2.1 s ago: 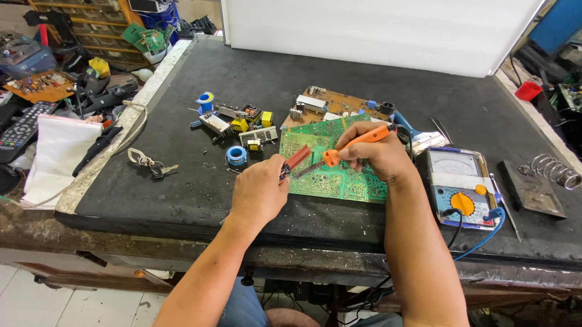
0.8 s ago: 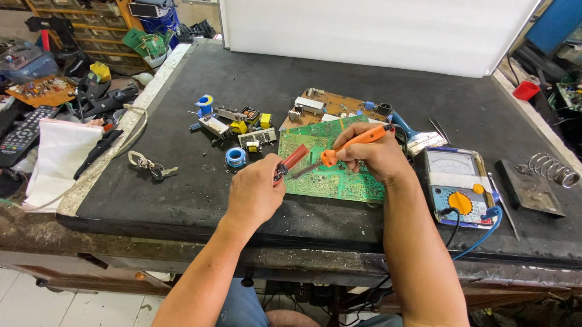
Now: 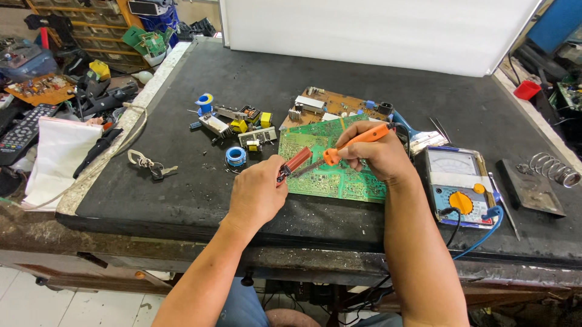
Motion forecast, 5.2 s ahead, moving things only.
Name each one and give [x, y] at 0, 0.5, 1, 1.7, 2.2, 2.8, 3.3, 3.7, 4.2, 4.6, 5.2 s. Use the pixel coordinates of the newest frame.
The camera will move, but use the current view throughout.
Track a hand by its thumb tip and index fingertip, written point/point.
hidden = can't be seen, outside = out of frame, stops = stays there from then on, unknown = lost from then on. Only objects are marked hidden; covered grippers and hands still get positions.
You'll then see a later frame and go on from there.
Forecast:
red and black desoldering pump: [283, 172] [283, 173] [284, 173] [284, 172] [286, 172] [287, 173] [283, 173] [274, 223] [225, 191] [233, 169] [250, 168]
left hand: [280, 184]/[282, 170] [280, 184]/[281, 171] [281, 184]/[283, 171] [281, 184]/[283, 170] [283, 184]/[285, 170] [284, 185]/[286, 171] [279, 185]/[282, 173] [273, 230]/[272, 223] [238, 198]/[242, 178] [250, 170]/[249, 160] [267, 165]/[266, 159]

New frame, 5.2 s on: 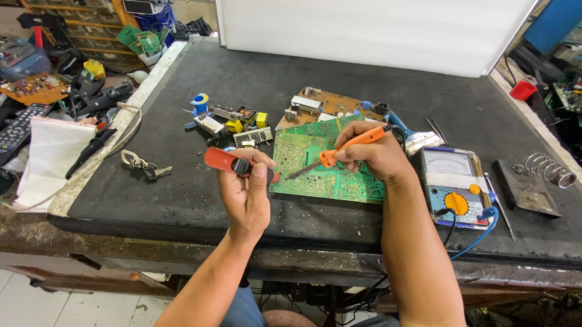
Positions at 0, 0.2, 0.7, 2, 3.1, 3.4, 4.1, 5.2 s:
red and black desoldering pump: [244, 168] [242, 167] [242, 168] [255, 176] [259, 216] [235, 182] [244, 178] [275, 187]
left hand: [261, 166]/[260, 160] [265, 165]/[260, 161] [259, 164]/[257, 158] [272, 173]/[275, 166] [258, 197]/[275, 201] [247, 184]/[244, 169] [259, 174]/[257, 167] [288, 183]/[291, 174]

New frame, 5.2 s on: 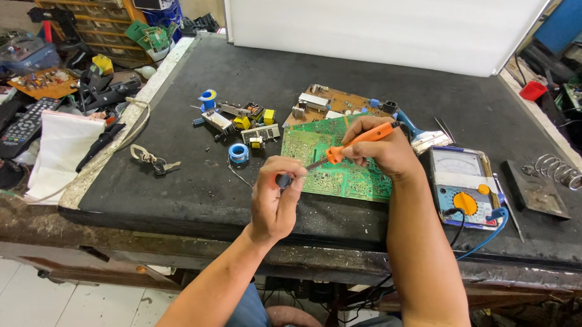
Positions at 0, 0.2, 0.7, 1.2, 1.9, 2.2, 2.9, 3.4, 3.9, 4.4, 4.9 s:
orange soldering iron: [349, 147] [351, 146] [355, 142] [353, 144] [351, 145] [351, 146] [352, 147] [377, 130] [342, 224] [333, 228] [330, 226]
red and black desoldering pump: [284, 181] [299, 190] [262, 217] [241, 178] [253, 167] [253, 168] [264, 171] [246, 205] [259, 222] [259, 202] [260, 201]
left hand: [297, 177]/[300, 168] [311, 188]/[316, 178] [255, 202]/[276, 228] [255, 178]/[257, 169] [267, 164]/[266, 154] [269, 166]/[266, 155] [280, 170]/[282, 164] [261, 223]/[275, 224] [260, 200]/[270, 203] [266, 194]/[267, 171] [268, 193]/[273, 169]
right hand: [346, 153]/[345, 143] [345, 150]/[346, 142] [349, 142]/[354, 143] [347, 144]/[350, 139] [345, 145]/[346, 141] [346, 146]/[347, 141] [346, 148]/[348, 142] [387, 125]/[374, 122] [332, 228]/[343, 215] [323, 231]/[333, 223] [320, 231]/[330, 222]

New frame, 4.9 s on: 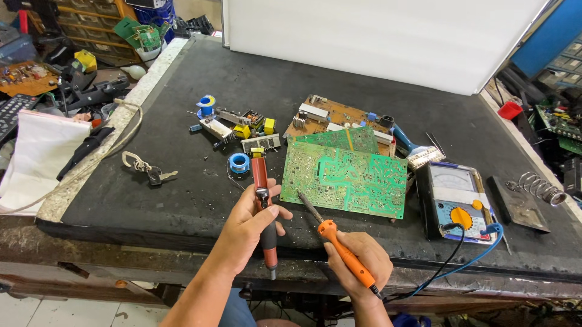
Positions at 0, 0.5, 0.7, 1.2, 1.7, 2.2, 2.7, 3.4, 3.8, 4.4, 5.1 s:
orange soldering iron: [337, 242] [333, 242] [333, 242] [332, 242] [336, 244] [346, 248] [338, 245] [336, 244] [336, 241] [352, 244] [341, 242]
red and black desoldering pump: [266, 215] [251, 199] [250, 172] [273, 162] [296, 181] [251, 232] [251, 222] [267, 168] [274, 164] [312, 193] [254, 226]
left hand: [275, 207]/[277, 181] [258, 197]/[265, 181] [262, 171]/[262, 161] [288, 166]/[288, 156] [309, 183]/[312, 180] [247, 260]/[278, 249] [245, 209]/[261, 220] [281, 172]/[281, 159] [288, 169]/[288, 160] [319, 199]/[325, 191] [253, 214]/[266, 222]
right hand: [326, 246]/[337, 237] [323, 245]/[335, 237] [321, 245]/[334, 238] [322, 244]/[335, 237] [324, 248]/[335, 241] [334, 252]/[343, 242] [328, 246]/[338, 237] [325, 245]/[335, 237] [326, 243]/[335, 235] [344, 247]/[353, 238] [331, 245]/[339, 235]

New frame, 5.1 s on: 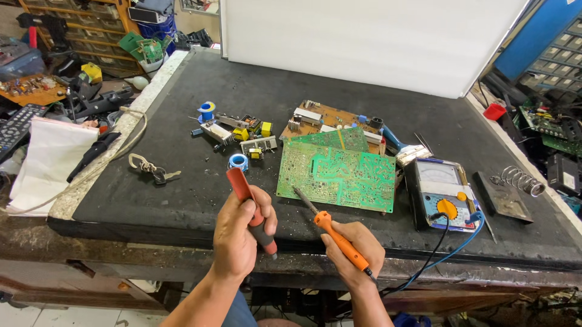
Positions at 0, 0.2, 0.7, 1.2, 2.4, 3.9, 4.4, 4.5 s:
orange soldering iron: [334, 233] [332, 232] [331, 231] [331, 232] [343, 243] [397, 199] [399, 202] [402, 203]
red and black desoldering pump: [253, 213] [249, 189] [263, 165] [271, 162] [238, 204] [254, 204] stops
left hand: [252, 202]/[263, 211] [262, 192]/[263, 180] [274, 166]/[274, 158] [283, 166]/[285, 158] [252, 186]/[252, 181] [276, 191]/[277, 184] stops
right hand: [325, 235]/[332, 226] [323, 234]/[331, 223] [322, 235]/[328, 223] [322, 235]/[328, 223] [336, 245]/[340, 235] [368, 212]/[391, 189] [371, 214]/[393, 191] [374, 214]/[395, 193]

